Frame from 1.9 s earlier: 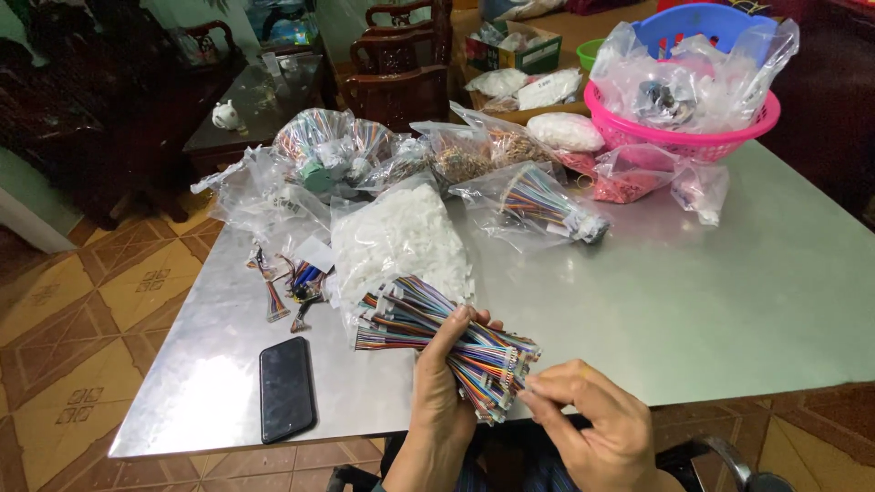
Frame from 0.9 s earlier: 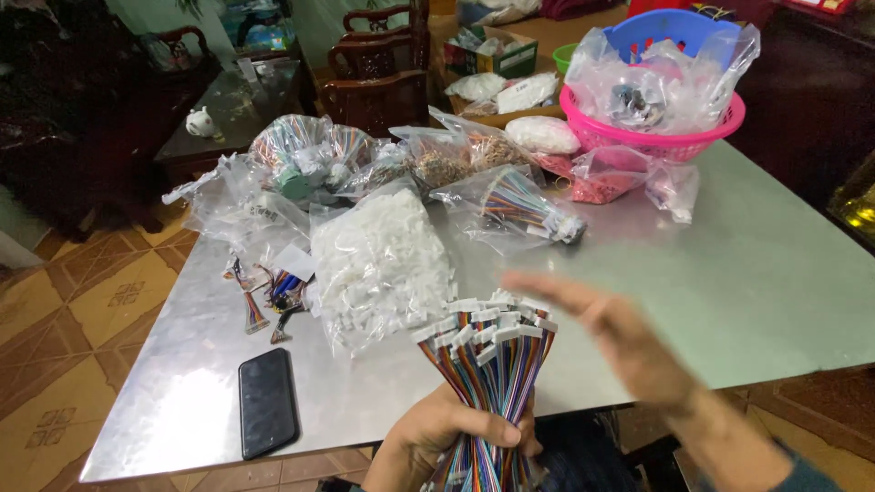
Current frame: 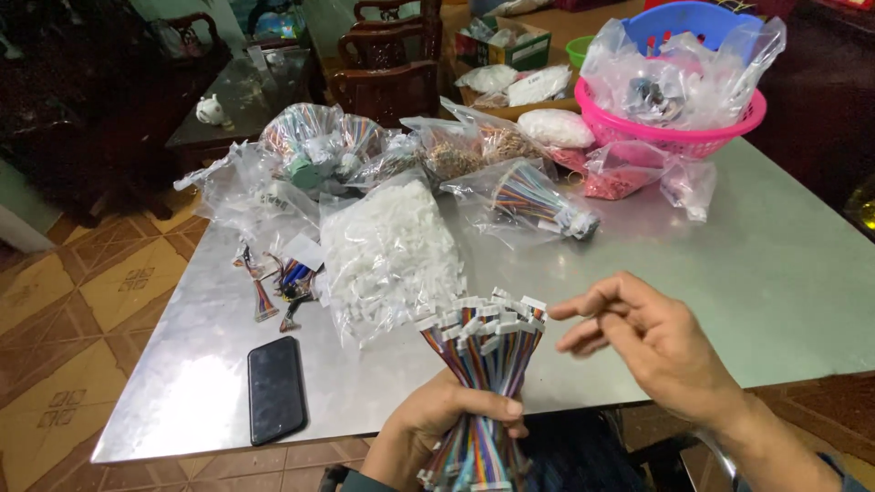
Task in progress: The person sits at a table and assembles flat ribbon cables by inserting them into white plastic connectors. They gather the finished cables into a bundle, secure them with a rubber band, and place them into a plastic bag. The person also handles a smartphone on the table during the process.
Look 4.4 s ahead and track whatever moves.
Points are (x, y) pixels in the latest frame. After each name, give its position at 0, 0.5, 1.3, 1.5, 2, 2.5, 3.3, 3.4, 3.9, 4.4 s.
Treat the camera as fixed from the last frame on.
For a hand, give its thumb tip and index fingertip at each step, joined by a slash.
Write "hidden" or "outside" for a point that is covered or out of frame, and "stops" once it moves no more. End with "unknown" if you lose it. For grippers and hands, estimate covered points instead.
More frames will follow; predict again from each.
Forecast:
ribbon cable bundle with white connectors: (481, 387) (536, 405) (521, 413) (488, 381) (501, 388) (490, 392) (524, 405) (522, 408) (539, 416) (541, 420)
yellow rubber band: hidden hidden hidden hidden hidden hidden (530, 378) (527, 378) (559, 334) (551, 358)
left hand: (522, 412)/(521, 375) (576, 447)/(575, 387) (560, 447)/(544, 422) (527, 386)/(520, 376) (544, 396)/(526, 366) (517, 398)/(495, 389) (550, 397)/(569, 394) (549, 400)/(567, 393) (543, 453)/(525, 413) (559, 464)/(564, 413)
right hand: (596, 313)/(581, 318) (517, 375)/(534, 307) (601, 376)/(538, 291) (590, 327)/(569, 285) (542, 374)/(544, 378) (546, 404)/(518, 408) (582, 414)/(489, 381) (585, 410)/(491, 382) (599, 458)/(529, 348) (598, 437)/(548, 360)

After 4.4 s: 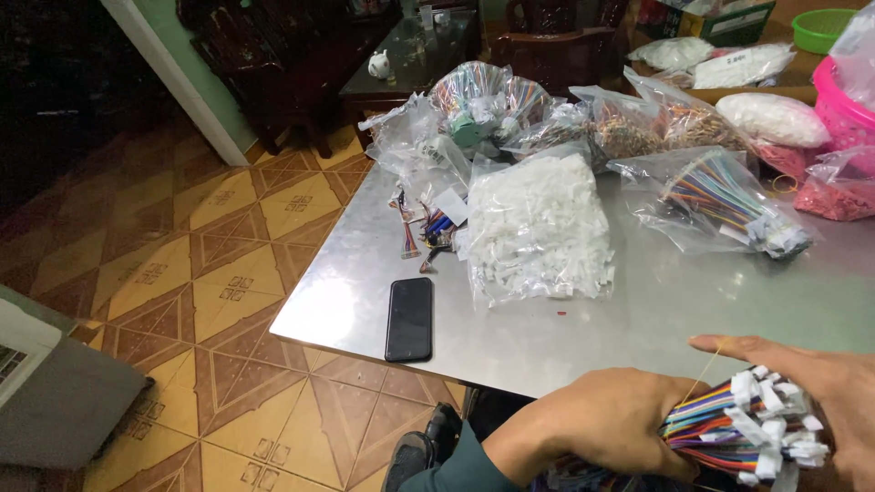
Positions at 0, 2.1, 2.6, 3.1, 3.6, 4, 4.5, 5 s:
ribbon cable bundle with white connectors: (684, 426) (698, 383) outside outside outside outside stops
clear plastic bag: (703, 201) (703, 201) (703, 201) (703, 201) (703, 201) (703, 201) (698, 191) (711, 179)
printed paper wrapper: (777, 234) (777, 234) (777, 234) (777, 234) (777, 234) (777, 234) (769, 219) (739, 240)
left hand: (701, 477)/(713, 430) (746, 375)/(704, 340) (720, 382)/(706, 336) (598, 338)/(599, 324) (606, 348)/(607, 342) (606, 346)/(608, 345) (605, 344)/(607, 344) (617, 345)/(612, 335)

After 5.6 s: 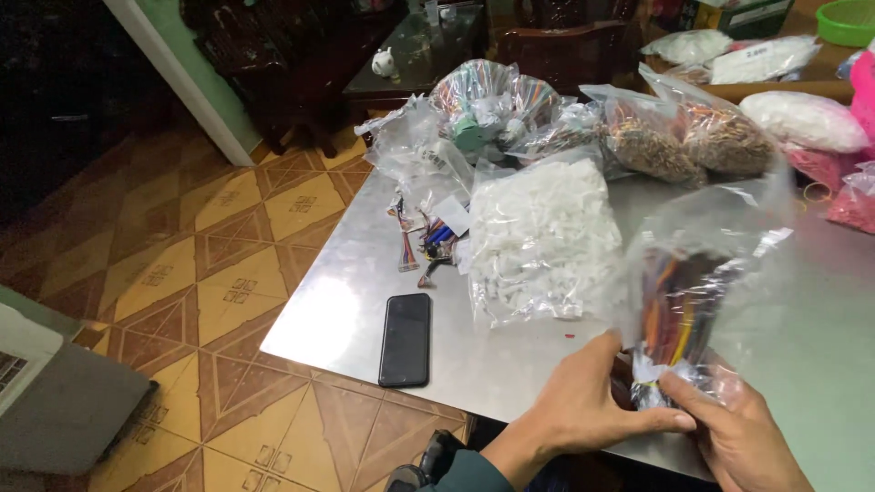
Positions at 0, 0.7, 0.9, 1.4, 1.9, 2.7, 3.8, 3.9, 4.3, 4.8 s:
ribbon cable bundle without connectors: (673, 325) (677, 323) (687, 325) (724, 341) (736, 342) (699, 317) (729, 325) (728, 326) (741, 353) (721, 353)
clear plastic bag: (697, 280) (694, 275) (713, 284) (725, 281) (845, 232) (804, 170) stops
printed paper wrapper: (659, 380) (648, 385) (643, 389) (679, 393) (682, 384) (650, 364) (681, 372) (679, 370) (663, 380) (650, 325)
small white paper label: hidden hidden hidden hidden (667, 322) hidden hidden hidden hidden (740, 312)
yellow rubber band: hidden (644, 391) (638, 394) hidden hidden hidden (614, 376) (616, 376) hidden hidden
left hand: (689, 418)/(643, 364) (656, 415)/(652, 365) (648, 417)/(663, 340) (639, 406)/(652, 320) (643, 410)/(637, 304) (639, 385)/(612, 291) (654, 402)/(638, 301) (646, 402)/(640, 302) (624, 395)/(652, 338) (634, 368)/(640, 302)
right hand: (667, 375)/(662, 347) (675, 396)/(665, 347) (674, 397)/(667, 347) (778, 332)/(834, 281) outside (767, 312)/(781, 303) (767, 325)/(778, 314) (760, 334)/(769, 335) (680, 398)/(736, 292) (657, 391)/(724, 324)

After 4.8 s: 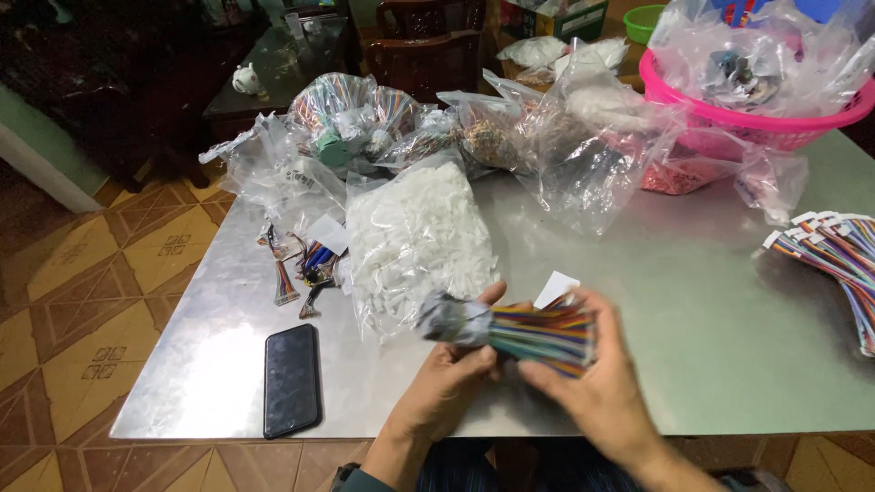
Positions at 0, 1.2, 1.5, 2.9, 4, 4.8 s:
ribbon cable bundle without connectors: (517, 332) (502, 373) (509, 377) (526, 384) (518, 383) (523, 397)
printed paper wrapper: (458, 320) (500, 315) (508, 320) (521, 330) (529, 334) (546, 349)
yellow rubber band: hidden (503, 301) (509, 305) (522, 316) (539, 317) hidden
left hand: (496, 351)/(501, 287) (523, 362)/(514, 317) (534, 366)/(523, 311) (552, 378)/(539, 316) (539, 388)/(531, 311) (542, 426)/(560, 327)
right hand: (524, 366)/(568, 293) (532, 308)/(535, 280) (540, 302)/(522, 278) (548, 312)/(518, 275) (569, 305)/(565, 286) (549, 295)/(567, 316)

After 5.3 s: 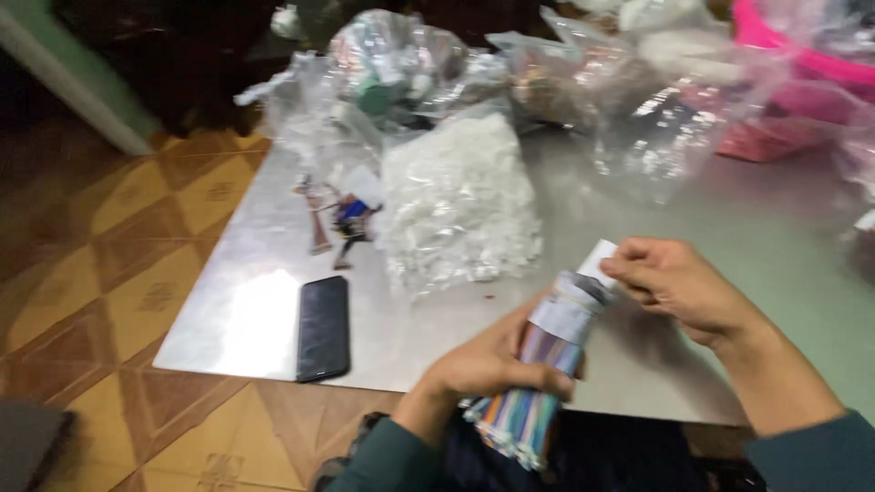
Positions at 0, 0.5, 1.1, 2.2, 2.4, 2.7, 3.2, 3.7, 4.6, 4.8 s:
ribbon cable bundle without connectors: (543, 369) (523, 343) (526, 348) (533, 351) (543, 351) (533, 351) (540, 350) (532, 347) (541, 347) (559, 345)
printed paper wrapper: (565, 314) (541, 282) (553, 293) (561, 289) (563, 296) (558, 288) (557, 285) (652, 246) (601, 257) (594, 255)
left hand: (571, 391)/(589, 304) (556, 337)/(551, 303) (558, 362)/(565, 319) (576, 376)/(567, 267) (584, 388)/(578, 266) (571, 372)/(567, 263) (572, 391)/(572, 271) (564, 375)/(568, 294) (579, 380)/(575, 291) (602, 378)/(594, 298)
right hand: (602, 263)/(623, 282) (624, 259)/(623, 275) (674, 208)/(634, 223) (541, 303)/(555, 253) (575, 273)/(567, 270) (543, 322)/(557, 251) (582, 272)/(581, 267) (650, 235)/(653, 214) (595, 268)/(602, 225) (590, 268)/(591, 246)

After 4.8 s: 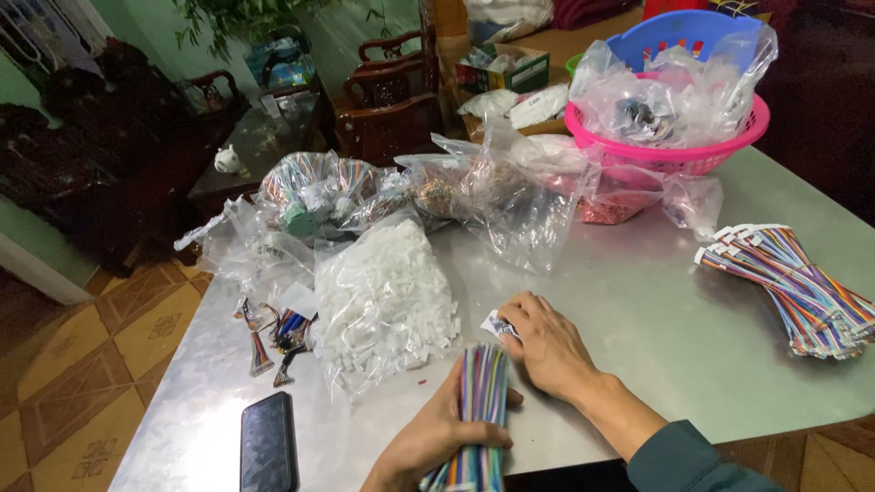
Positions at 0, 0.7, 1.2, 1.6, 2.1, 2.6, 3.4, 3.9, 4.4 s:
ribbon cable bundle without connectors: (479, 414) (488, 297) stops
printed paper wrapper: (503, 325) (552, 296) (552, 302) (531, 336) (476, 363) (505, 310) hidden hidden hidden
small white paper label: (491, 321) hidden hidden (505, 337) (425, 352) (417, 290) hidden hidden hidden
left hand: (509, 436)/(499, 365) (506, 294)/(447, 247) (530, 357)/(523, 322) (501, 387)/(508, 358) (488, 377)/(488, 372) (504, 380)/(498, 362) (518, 390)/(512, 387) (505, 384)/(501, 385) (499, 396)/(498, 392)
right hand: (503, 337)/(500, 317) (552, 304)/(553, 302) (559, 292)/(554, 304) (541, 311)/(527, 316) (468, 377)/(465, 343) (517, 327)/(501, 314) (612, 150)/(635, 148) (625, 111)/(614, 109) (499, 399)/(472, 388)

